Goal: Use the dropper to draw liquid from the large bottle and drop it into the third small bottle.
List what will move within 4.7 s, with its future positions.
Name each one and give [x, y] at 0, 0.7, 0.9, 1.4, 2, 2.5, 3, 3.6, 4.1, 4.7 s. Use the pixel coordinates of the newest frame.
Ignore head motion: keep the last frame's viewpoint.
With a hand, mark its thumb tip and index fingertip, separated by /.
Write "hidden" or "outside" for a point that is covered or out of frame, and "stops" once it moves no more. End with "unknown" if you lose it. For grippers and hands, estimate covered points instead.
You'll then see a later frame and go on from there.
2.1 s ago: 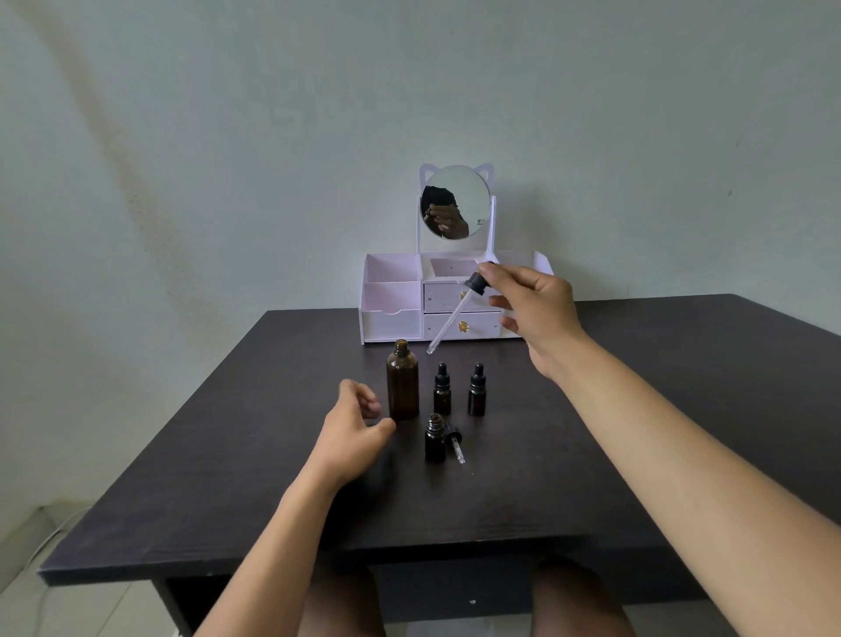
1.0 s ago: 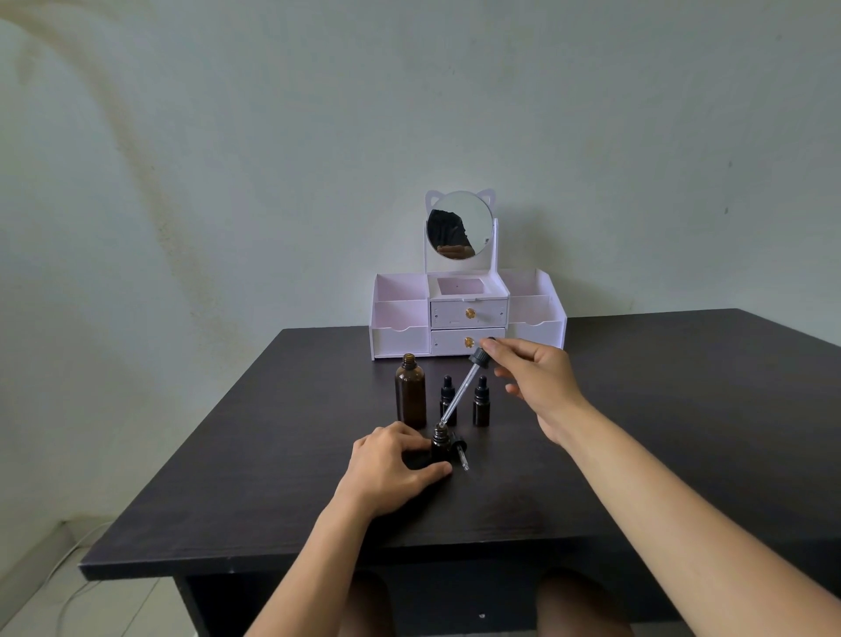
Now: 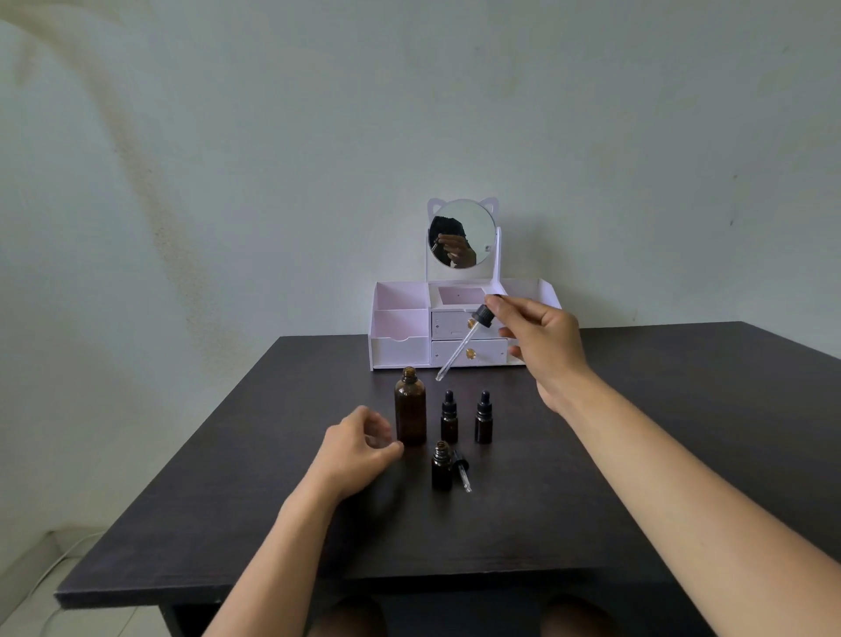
large glass dropper with black cap: [481, 318] [427, 315] [414, 335] [411, 343] [443, 293] [488, 358] [484, 371] [481, 374] stops
left hand: [402, 447]/[390, 429] [421, 438]/[402, 423] [421, 436]/[402, 420] [420, 435]/[402, 420] [415, 436]/[387, 403] [425, 479]/[434, 457] [447, 481]/[435, 463] stops
right hand: [489, 297]/[489, 297] [433, 297]/[431, 294] [415, 319]/[413, 319] [411, 326]/[411, 325] [455, 274]/[454, 272] [498, 340]/[495, 340] [493, 354]/[491, 354] [491, 355]/[488, 353] stops

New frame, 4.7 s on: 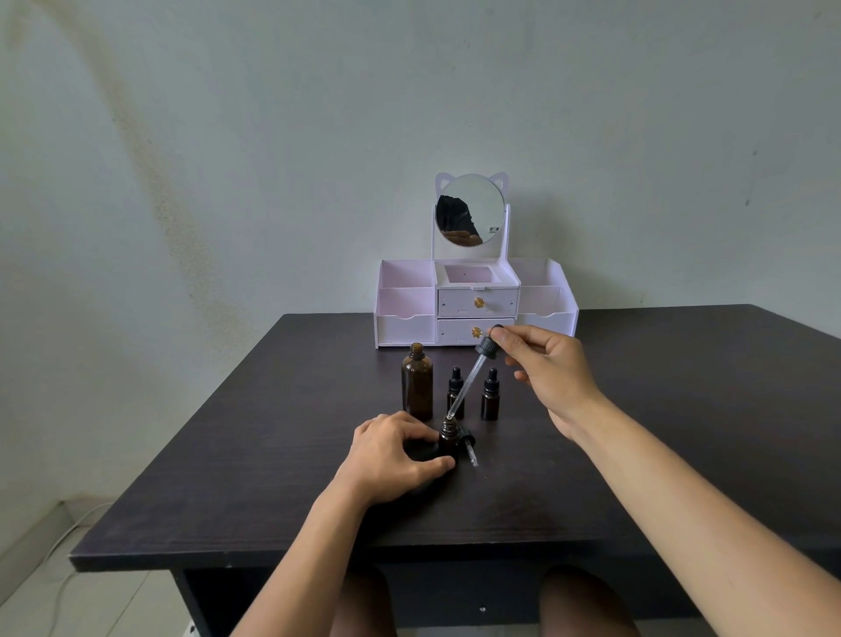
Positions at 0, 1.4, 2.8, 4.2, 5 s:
large glass dropper with black cap: [486, 349] [428, 302] [495, 289] [495, 352] [494, 352]
left hand: [454, 456]/[442, 437] [428, 412]/[406, 399] [411, 433]/[400, 414] [455, 456]/[442, 435] [457, 457]/[443, 437]
right hand: [497, 331]/[493, 328] [432, 285]/[429, 287] [508, 270]/[504, 275] [505, 335]/[502, 335] [504, 337]/[501, 335]

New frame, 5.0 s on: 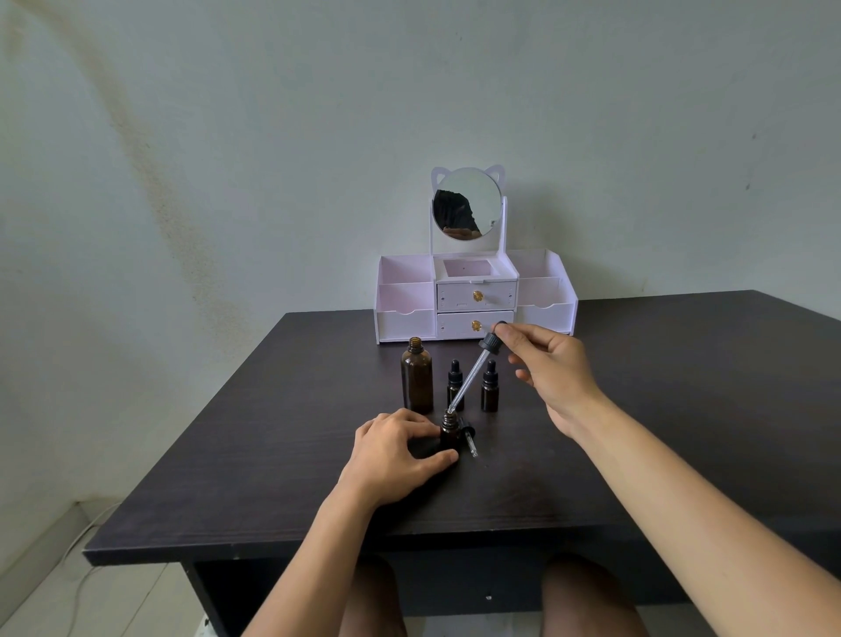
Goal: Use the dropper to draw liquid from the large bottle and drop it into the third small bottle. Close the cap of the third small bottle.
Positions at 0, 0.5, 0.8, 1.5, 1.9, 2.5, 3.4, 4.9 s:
large glass dropper with black cap: [490, 344] [469, 276] [441, 276] [425, 286] [414, 341] stops
small dropper with black cap: [469, 433] [469, 433] [469, 433] [469, 433] [469, 433] [469, 432] [456, 386] [449, 402]
left hand: [456, 448]/[444, 429] [423, 414]/[400, 386] [427, 410]/[408, 394] [425, 408]/[405, 392] [425, 409]/[405, 391] [410, 425]/[392, 406] [461, 445]/[449, 424] [462, 445]/[449, 425]
right hand: [500, 328]/[497, 326] [478, 257]/[478, 258] [450, 258]/[448, 255] [429, 271]/[426, 272] [410, 321]/[415, 318] [458, 421]/[475, 430] [458, 382]/[448, 376] [432, 408]/[469, 411]

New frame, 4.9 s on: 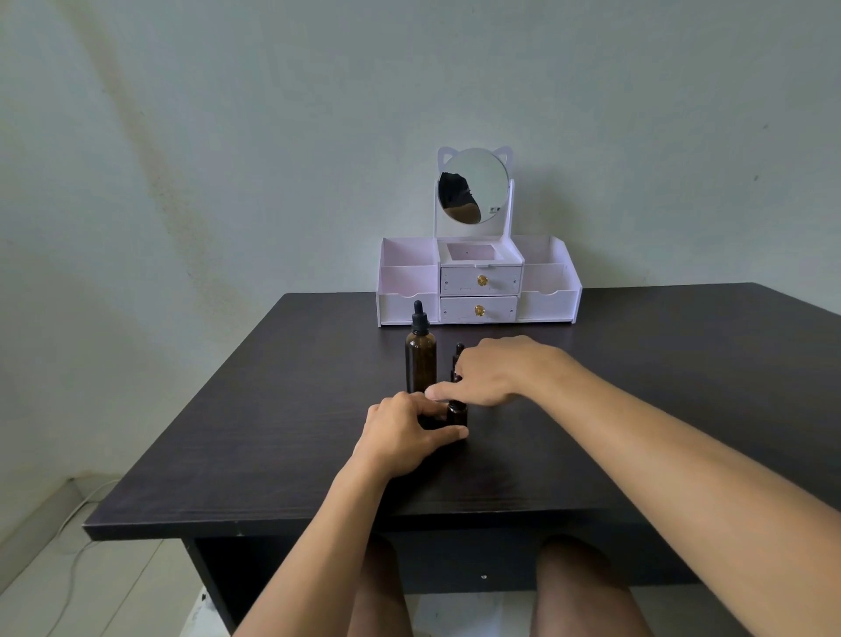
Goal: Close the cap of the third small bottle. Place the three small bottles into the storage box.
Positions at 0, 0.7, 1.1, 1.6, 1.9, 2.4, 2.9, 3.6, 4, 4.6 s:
small dropper with black cap: [455, 385] hidden hidden [522, 351] [545, 357] stops
small amber bottle: [456, 414] [455, 417] [456, 416] [512, 376] [539, 383] stops
left hand: [466, 428]/[452, 408] [471, 427]/[453, 413] [471, 427]/[453, 413] [450, 423]/[439, 412] [436, 411]/[416, 402] [446, 386]/[412, 358] [442, 385]/[425, 374] stops
right hand: [437, 390]/[475, 394] [441, 393]/[466, 391] [439, 396]/[463, 385] [504, 359]/[518, 351] [524, 369]/[544, 359] [522, 340]/[548, 330] [425, 317]/[402, 301] [412, 317]/[428, 315] [410, 316]/[431, 314] [415, 322]/[435, 325]

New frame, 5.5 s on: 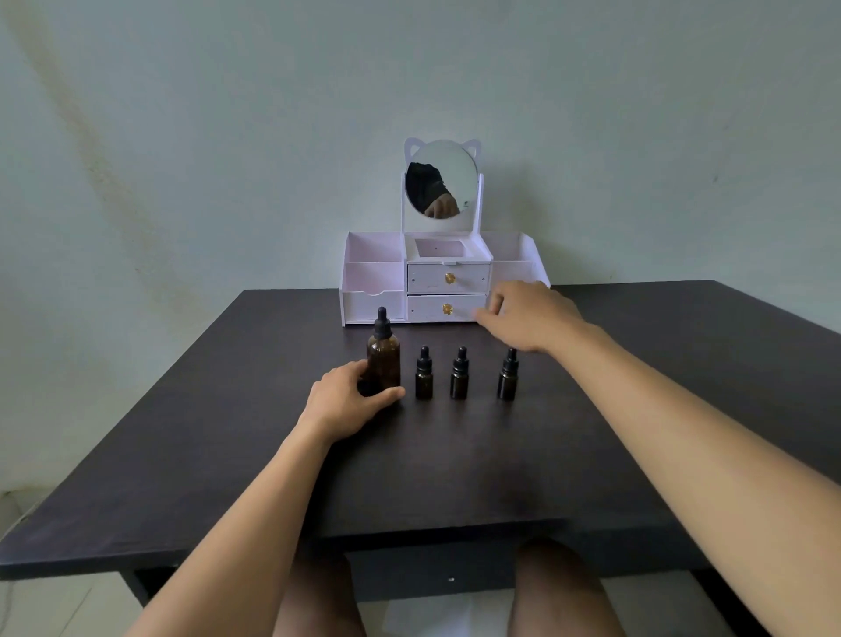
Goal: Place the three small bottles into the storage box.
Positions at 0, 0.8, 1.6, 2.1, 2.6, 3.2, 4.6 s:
small dropper with black cap: [510, 363] [496, 260] [467, 243] stops
small amber bottle: [507, 386] [490, 285] [475, 265] [467, 255] stops
small amber bottle: [459, 380] [459, 380] [459, 380] [459, 380] [460, 380] [458, 278] [447, 251]
right hand: [474, 310]/[498, 321] [487, 271]/[489, 265] [469, 253]/[471, 246] [477, 244]/[476, 231] [454, 363]/[448, 346] [456, 269]/[456, 261] [460, 284]/[435, 279]

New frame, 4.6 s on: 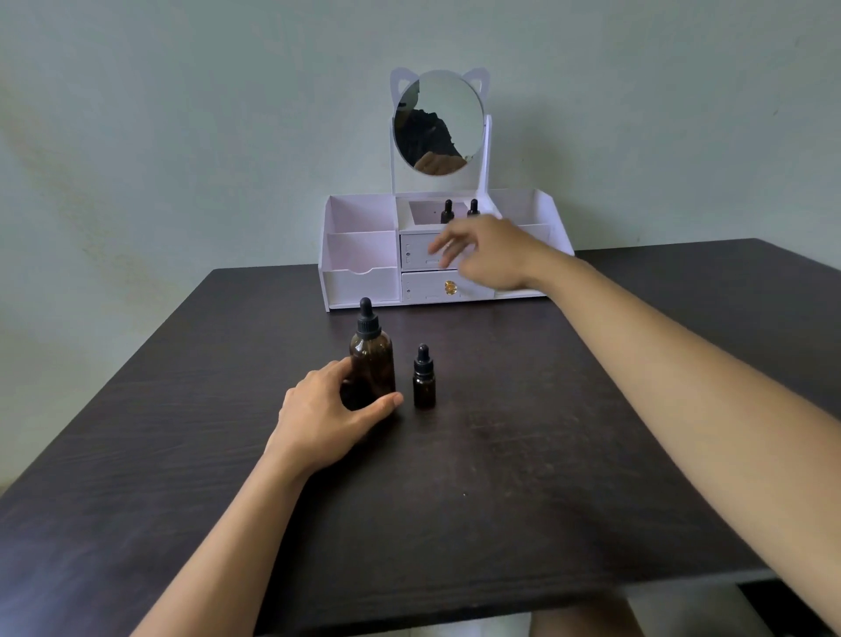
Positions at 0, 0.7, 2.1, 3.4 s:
large glass dropper with black cap: [368, 323] [368, 323] [368, 323] [367, 256]
large amber glass bottle: [373, 365] [373, 365] [373, 365] [369, 286]
small amber bottle: [423, 384] [433, 333] [421, 216] [421, 216]
left hand: [398, 393]/[378, 377] [397, 395]/[377, 375] [401, 392]/[377, 376] [382, 307]/[361, 292]
right hand: [466, 260]/[434, 254] [428, 315]/[430, 300] [450, 327]/[444, 311] [464, 378]/[458, 361]

